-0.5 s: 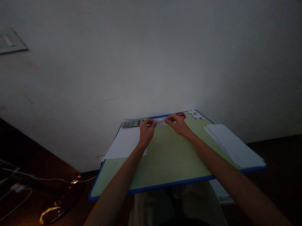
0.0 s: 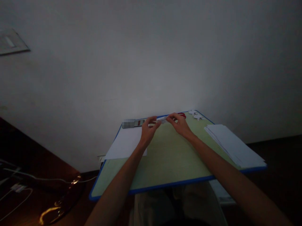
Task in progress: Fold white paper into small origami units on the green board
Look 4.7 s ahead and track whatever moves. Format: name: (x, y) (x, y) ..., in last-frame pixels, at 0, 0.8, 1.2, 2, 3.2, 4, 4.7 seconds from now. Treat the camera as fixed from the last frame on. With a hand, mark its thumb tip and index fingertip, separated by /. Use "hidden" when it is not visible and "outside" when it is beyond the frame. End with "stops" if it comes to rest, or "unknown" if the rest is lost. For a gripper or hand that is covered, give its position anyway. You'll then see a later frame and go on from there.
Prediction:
white origami star: (162, 119) (160, 122) (160, 124) (160, 125) (160, 123) (161, 125) (164, 134)
left hand: (160, 122)/(158, 118) (160, 123)/(158, 123) (161, 123)/(159, 125) (160, 124)/(160, 125) (162, 123)/(160, 124) (159, 126)/(160, 124) (153, 129)/(157, 122)
right hand: (166, 118)/(167, 119) (162, 123)/(160, 122) (162, 122)/(162, 124) (161, 124)/(162, 125) (162, 123)/(161, 121) (162, 126)/(159, 124) (166, 133)/(161, 132)

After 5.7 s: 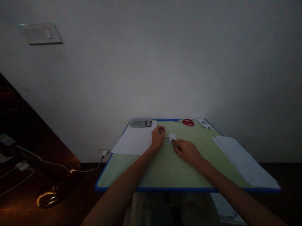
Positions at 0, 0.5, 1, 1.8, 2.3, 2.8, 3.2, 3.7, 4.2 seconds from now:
white origami star: (171, 137) (173, 133) (173, 133) (168, 132) (159, 131) (158, 131) (153, 131) (152, 132) (178, 137)
left hand: (163, 131)/(165, 129) (162, 130)/(163, 128) (158, 123)/(161, 124) (152, 123)/(154, 123) (148, 121)/(151, 123) (147, 121)/(150, 123) (143, 121)/(147, 123) (142, 123)/(146, 124) (146, 123)/(149, 124)
right hand: (175, 146)/(172, 141) (176, 144)/(173, 142) (180, 138)/(176, 132) (177, 138)/(171, 129) (177, 137)/(173, 133) (165, 137)/(161, 129) (166, 136)/(164, 131) (155, 136)/(151, 129) (181, 142)/(177, 136)

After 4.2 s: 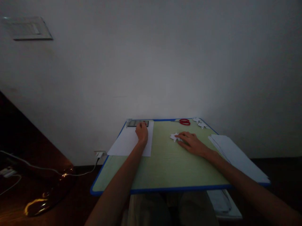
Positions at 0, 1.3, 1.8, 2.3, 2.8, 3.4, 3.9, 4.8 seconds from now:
white origami star: (175, 137) (168, 137) (164, 138) (163, 137) (156, 143) (156, 143) (152, 144) (173, 133)
right hand: (178, 142)/(174, 136) (172, 145)/(170, 134) (172, 140)/(172, 134) (168, 146)/(166, 134) (168, 142)/(167, 134) (163, 148)/(162, 139) (155, 151)/(154, 142) (176, 136)/(173, 131)

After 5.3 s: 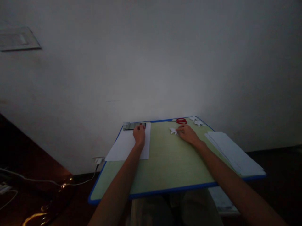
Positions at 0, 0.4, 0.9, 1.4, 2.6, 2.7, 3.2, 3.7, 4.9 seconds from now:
white origami star: (174, 131) (168, 130) (167, 130) (165, 130) (168, 129) (169, 129) (172, 129) (174, 131) (178, 126)
red-handled scissors: (180, 121) (180, 121) (180, 121) (180, 121) (180, 121) (180, 121) (180, 121) (179, 120) (170, 121)
left hand: (141, 127)/(144, 128) (142, 127)/(145, 127) (142, 126)/(145, 128) (142, 126)/(145, 128) (153, 133)/(154, 134) stops
right hand: (178, 132)/(175, 131) (182, 133)/(177, 132) (175, 132)/(170, 127) (174, 133)/(170, 130) (173, 131)/(172, 129) (172, 132)/(170, 127) (173, 127)/(175, 125) (176, 122)/(178, 123) (175, 127)/(180, 128)

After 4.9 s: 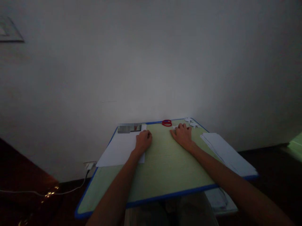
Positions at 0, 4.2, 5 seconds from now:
white origami star: (175, 128) (181, 122) (181, 122)
white paper sheet: (122, 149) (122, 149) (128, 153)
left hand: (150, 136)/(151, 137) (142, 129)/(144, 130) (137, 130)/(137, 133)

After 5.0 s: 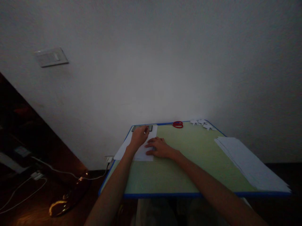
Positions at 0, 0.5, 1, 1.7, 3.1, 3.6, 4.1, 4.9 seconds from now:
white paper sheet: (139, 149) (129, 141) (135, 131) (127, 128) (131, 121) (126, 127) (155, 146) (165, 154)
left hand: (148, 129)/(148, 132) (151, 128)/(152, 129) (160, 136)/(160, 140) (148, 136)/(148, 133) (149, 138)/(149, 136) unknown
right hand: (146, 154)/(145, 148) (146, 145)/(148, 135) (151, 134)/(148, 131) (137, 128)/(135, 123) (132, 109)/(133, 109) (140, 124)/(138, 124) (173, 158)/(163, 157) (169, 129)/(170, 126)

